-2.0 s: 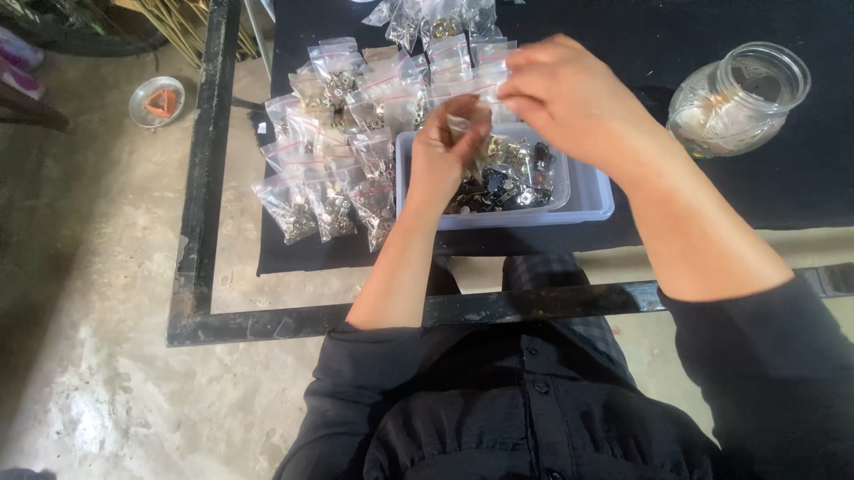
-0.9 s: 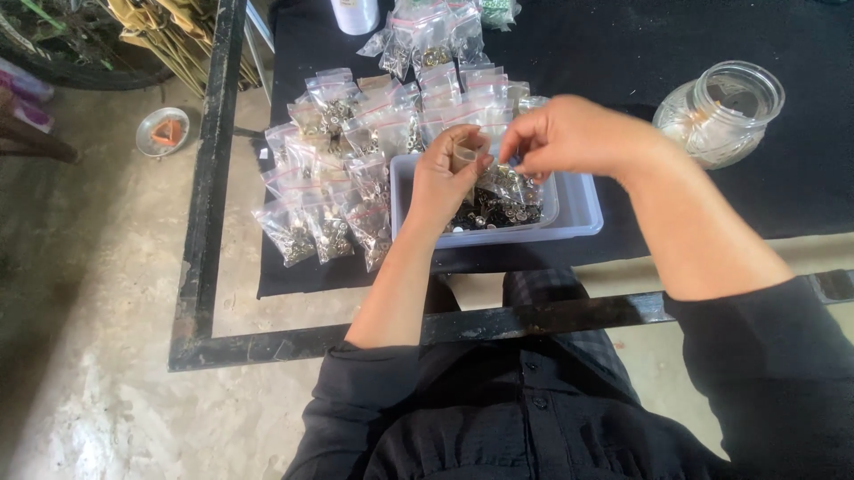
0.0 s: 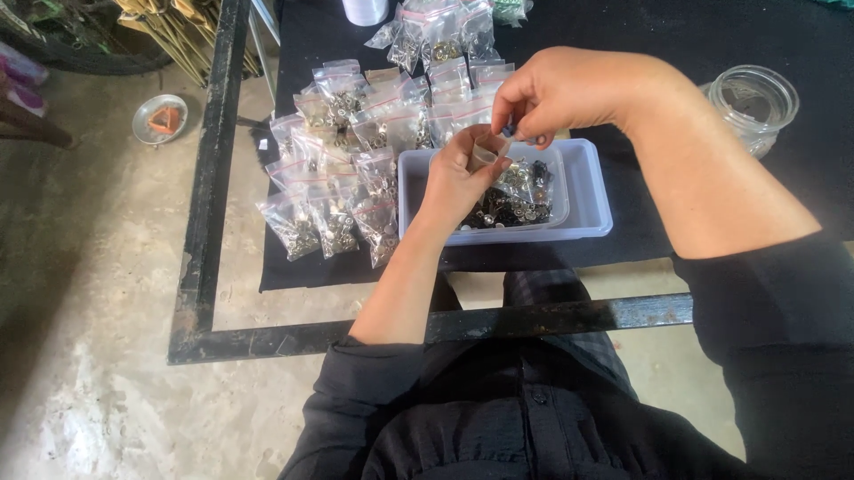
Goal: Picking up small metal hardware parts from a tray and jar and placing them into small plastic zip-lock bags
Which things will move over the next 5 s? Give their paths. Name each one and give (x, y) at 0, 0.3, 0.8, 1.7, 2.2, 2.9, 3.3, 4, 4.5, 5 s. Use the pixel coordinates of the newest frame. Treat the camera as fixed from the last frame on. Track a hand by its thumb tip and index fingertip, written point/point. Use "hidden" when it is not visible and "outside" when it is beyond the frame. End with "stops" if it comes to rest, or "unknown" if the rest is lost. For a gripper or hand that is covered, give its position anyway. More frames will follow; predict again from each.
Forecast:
small brownish zip-lock bag: (483, 157) (485, 152) (482, 152) (481, 147) (482, 136) (599, 47) (604, 64) (563, 88) stops
left hand: (506, 163)/(494, 133) (505, 163)/(489, 154) (503, 160)/(492, 135) (493, 161)/(502, 136) (503, 173)/(499, 145) (483, 143)/(484, 120) (485, 142)/(487, 121) (488, 146)/(489, 127) stops
right hand: (526, 135)/(501, 138) (514, 129)/(485, 139) (530, 119)/(489, 135) (493, 129)/(504, 137) (491, 116)/(487, 122) (613, 31)/(606, 29) (626, 48)/(618, 42) (589, 74)/(595, 52) (733, 122)/(719, 125) (715, 129)/(718, 124)

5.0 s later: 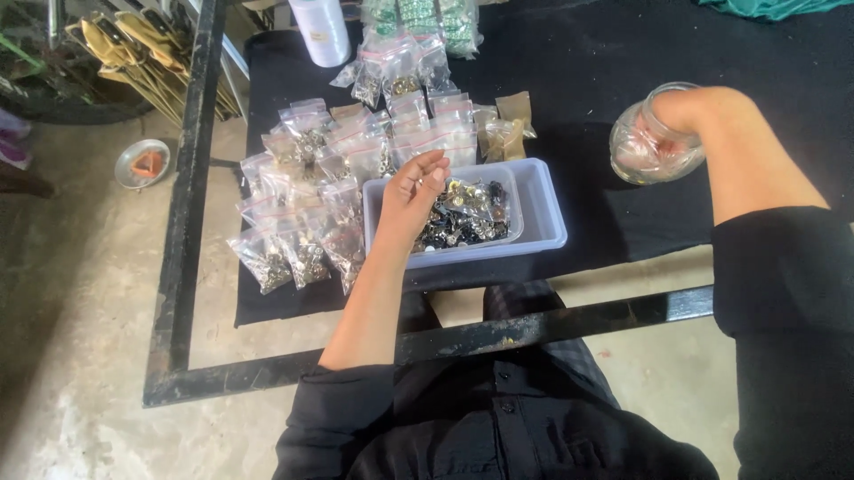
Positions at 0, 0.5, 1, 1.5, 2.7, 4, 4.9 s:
small clear zip-lock bag: hidden (684, 81) (458, 173) (455, 178) (469, 170) (456, 193) (438, 267)
left hand: (441, 171)/(443, 153) (443, 171)/(444, 152) (436, 172)/(446, 162) (437, 174)/(441, 164) (463, 197)/(464, 197) (444, 194)/(451, 197) (453, 256)/(482, 229)
right hand: (653, 140)/(658, 135) (718, 73)/(716, 80) (481, 170)/(468, 148) (478, 183)/(463, 149) (466, 186)/(468, 193) (456, 205)/(463, 205) (462, 246)/(452, 246)

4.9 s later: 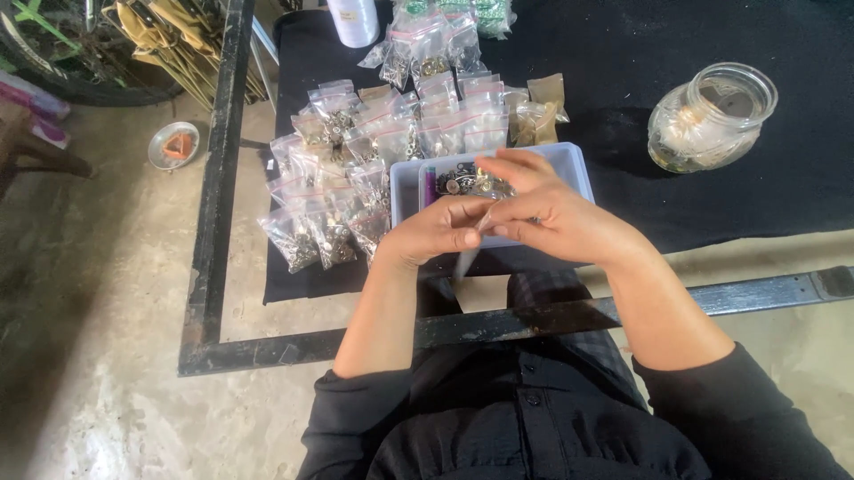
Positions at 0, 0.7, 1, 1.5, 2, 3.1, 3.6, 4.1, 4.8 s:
small clear zip-lock bag: (468, 251) (477, 206) (423, 152) (425, 158) (432, 153) (441, 162) (466, 171) stops
pinch of dark metal parts: hidden hidden hidden hidden hidden (497, 190) (519, 159) (493, 143) (485, 153)
left hand: (484, 239)/(514, 213) (495, 222)/(501, 193) (440, 150)/(441, 134) (444, 161)/(419, 128) (454, 156)/(433, 127) (463, 169)/(444, 143) (490, 181)/(480, 152) stops
right hand: (493, 229)/(482, 229) (487, 224)/(486, 217) (505, 177)/(495, 167) (467, 228)/(451, 212) (508, 199)/(494, 203) (507, 197)/(490, 185) (523, 165)/(511, 145) (499, 152)/(485, 132) (495, 155)/(479, 141)

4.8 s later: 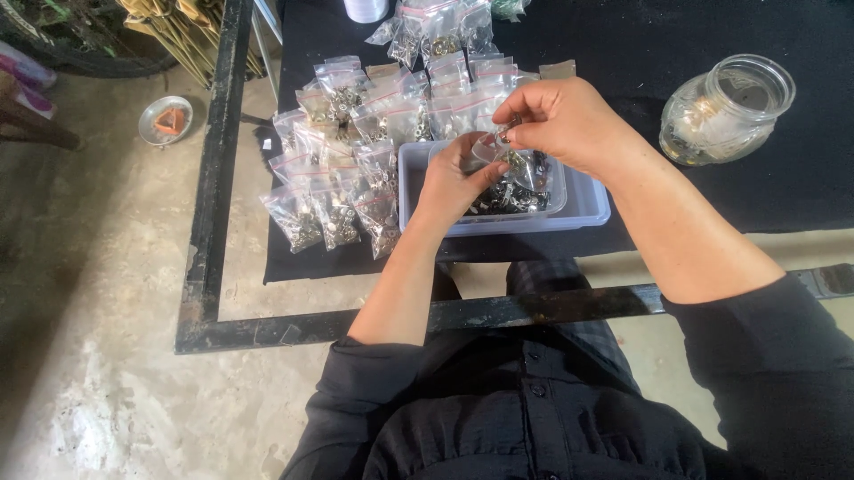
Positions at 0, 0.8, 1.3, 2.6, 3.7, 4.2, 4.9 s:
small clear zip-lock bag: (484, 156) (460, 146) (435, 140) (474, 154) (482, 158) (481, 158) (447, 145)
pinch of dark metal parts: hidden hidden hidden (517, 124) (489, 143) (487, 142) hidden
left hand: (506, 166)/(494, 141) (478, 148)/(474, 129) (453, 137)/(441, 115) (498, 159)/(489, 138) (504, 168)/(494, 142) (503, 168)/(491, 140) (463, 140)/(456, 122)
right hand: (512, 138)/(496, 123) (519, 150)/(501, 149) (493, 218)/(472, 194) (527, 134)/(504, 99) (499, 137)/(485, 137) (498, 130)/(481, 136) (497, 220)/(482, 197)

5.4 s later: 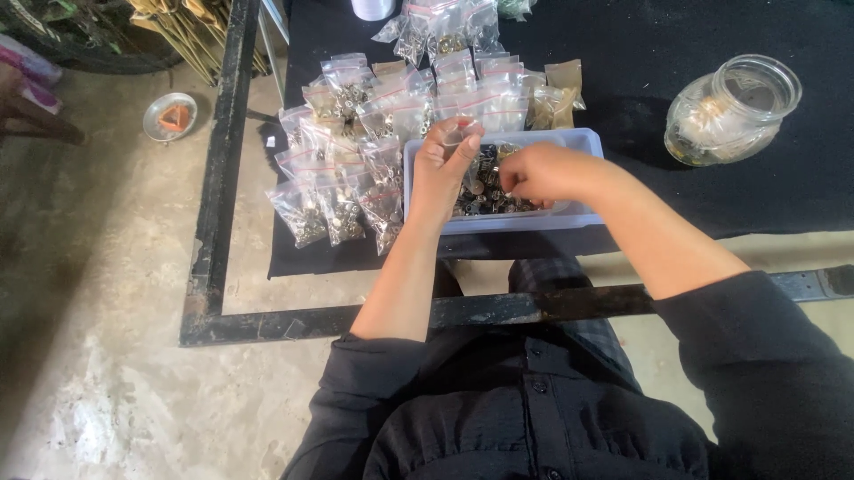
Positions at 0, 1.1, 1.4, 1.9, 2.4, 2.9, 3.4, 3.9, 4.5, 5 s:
small clear zip-lock bag: (458, 140) (482, 148) (480, 149) (483, 146) (480, 148) (487, 151) (487, 151) (525, 101) (577, 88) (614, 54)
pinch of silver metal parts: (508, 192) (493, 127) (488, 132) hidden hidden hidden hidden hidden hidden hidden
left hand: (478, 136)/(471, 118) (505, 158)/(494, 135) (504, 158)/(492, 133) (508, 159)/(486, 109) (506, 162)/(506, 122) (486, 141)/(498, 135) (503, 146)/(504, 134) (501, 151)/(485, 112) (498, 154)/(495, 125) (496, 151)/(495, 125)
right hand: (514, 194)/(508, 195) (496, 120)/(485, 120) (490, 119)/(480, 119) (503, 138)/(503, 145) (488, 117)/(480, 81) (503, 129)/(497, 124) (495, 133)/(494, 126) (544, 85)/(546, 85) (591, 77)/(586, 80) (638, 33)/(630, 37)

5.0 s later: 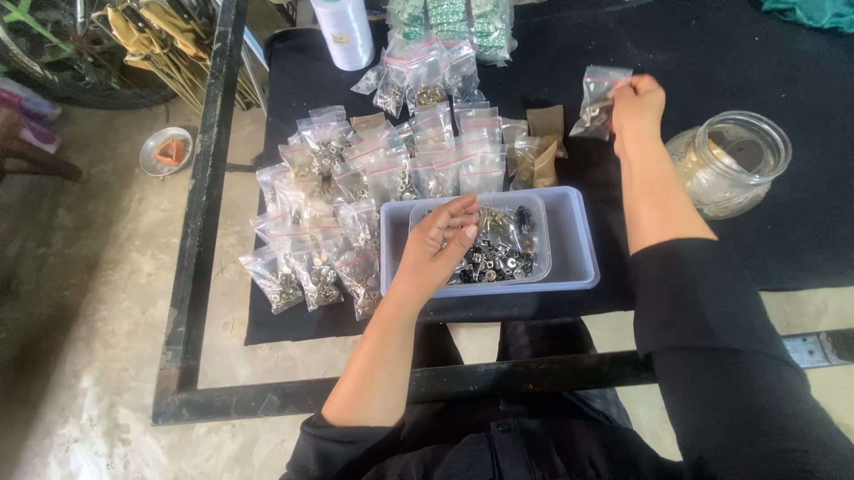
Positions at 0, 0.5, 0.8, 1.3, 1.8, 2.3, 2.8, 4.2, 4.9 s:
small clear zip-lock bag: (599, 103) (517, 89) (507, 105) (513, 116) (497, 108) (499, 120) (505, 124) stops
right hand: (622, 82)/(615, 86) (531, 76)/(528, 80) (508, 108)/(509, 95) (514, 115)/(518, 104) (495, 115)/(497, 102) (496, 136)/(506, 98) (520, 113)/(516, 90) (717, 175)/(721, 173) (741, 158)/(721, 172)

